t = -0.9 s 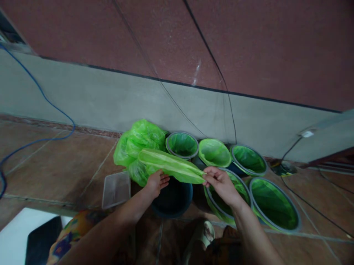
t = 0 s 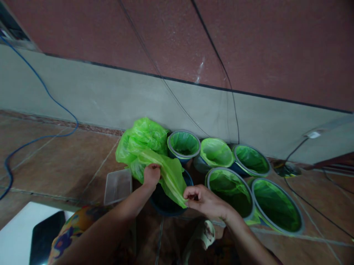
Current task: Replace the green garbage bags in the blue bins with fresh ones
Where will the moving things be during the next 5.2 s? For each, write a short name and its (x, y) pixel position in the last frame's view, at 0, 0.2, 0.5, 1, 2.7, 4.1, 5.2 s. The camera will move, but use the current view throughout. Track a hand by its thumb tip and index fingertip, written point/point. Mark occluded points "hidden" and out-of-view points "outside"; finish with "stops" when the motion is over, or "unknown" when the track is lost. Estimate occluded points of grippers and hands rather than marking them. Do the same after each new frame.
green garbage bag: (168, 175) (167, 175) (168, 178) (176, 191) (150, 191) (163, 165) (169, 189)
right hand: (185, 205)/(187, 205) (185, 202)/(186, 203) (180, 211)/(180, 210) (189, 173)/(189, 175) (183, 172)/(180, 170) (213, 192)/(204, 182) (187, 186)/(184, 180)

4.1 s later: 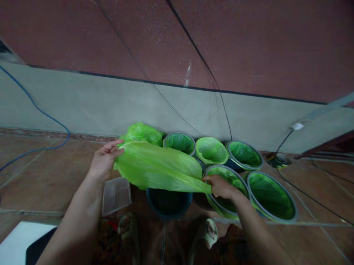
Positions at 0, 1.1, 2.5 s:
green garbage bag: (159, 169) (168, 191) (171, 193)
left hand: (127, 150)/(125, 141) (169, 205)/(176, 208) (155, 180)/(153, 176)
right hand: (210, 190)/(201, 181) (185, 187)/(182, 181) (194, 181)/(195, 173)

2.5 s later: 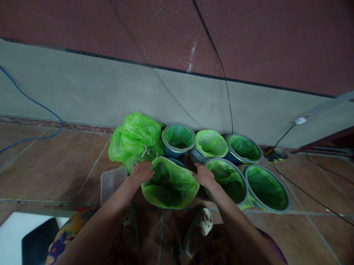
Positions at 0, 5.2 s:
green garbage bag: (169, 185) (179, 231)
blue plastic bin: (169, 185) outside
left hand: (153, 172)/(151, 169) (155, 251)/(157, 241)

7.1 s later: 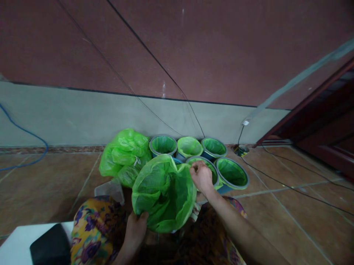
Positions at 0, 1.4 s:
green garbage bag: (164, 194) (156, 185)
blue plastic bin: (165, 194) (157, 186)
left hand: (146, 213)/(148, 212) (144, 206)/(144, 203)
right hand: (193, 168)/(191, 168) (184, 180)/(186, 179)

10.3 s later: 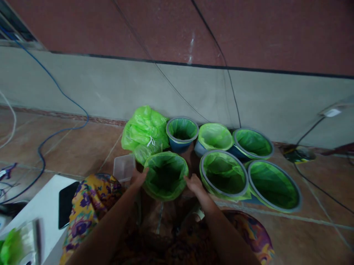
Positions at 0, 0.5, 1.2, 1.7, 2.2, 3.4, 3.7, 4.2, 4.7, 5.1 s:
right hand: (185, 177)/(188, 178) (184, 176)/(184, 174) (182, 159)/(180, 162) (182, 170)/(188, 165) (179, 161)/(180, 161) (173, 157)/(172, 158) (177, 165)/(177, 159) (172, 152)/(171, 154) (172, 159)/(171, 159) (182, 169)/(190, 165)

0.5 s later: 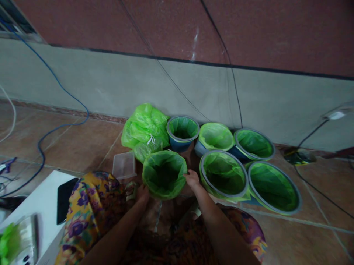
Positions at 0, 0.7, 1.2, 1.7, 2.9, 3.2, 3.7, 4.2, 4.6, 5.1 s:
left hand: (148, 186)/(151, 187) (145, 181)/(145, 177) (149, 178)/(146, 170) (145, 176)/(144, 173) (163, 154)/(163, 156) (156, 160)/(158, 157) (166, 148)/(165, 154) (161, 157)/(164, 153) (156, 151)/(156, 144) (168, 150)/(167, 153)
right hand: (183, 175)/(184, 173) (182, 158)/(180, 161) (182, 169)/(188, 164) (179, 160)/(180, 160) (173, 155)/(172, 156) (177, 163)/(177, 158) (172, 150)/(171, 153) (172, 157)/(171, 158) (182, 168)/(190, 164) (177, 152)/(176, 156)

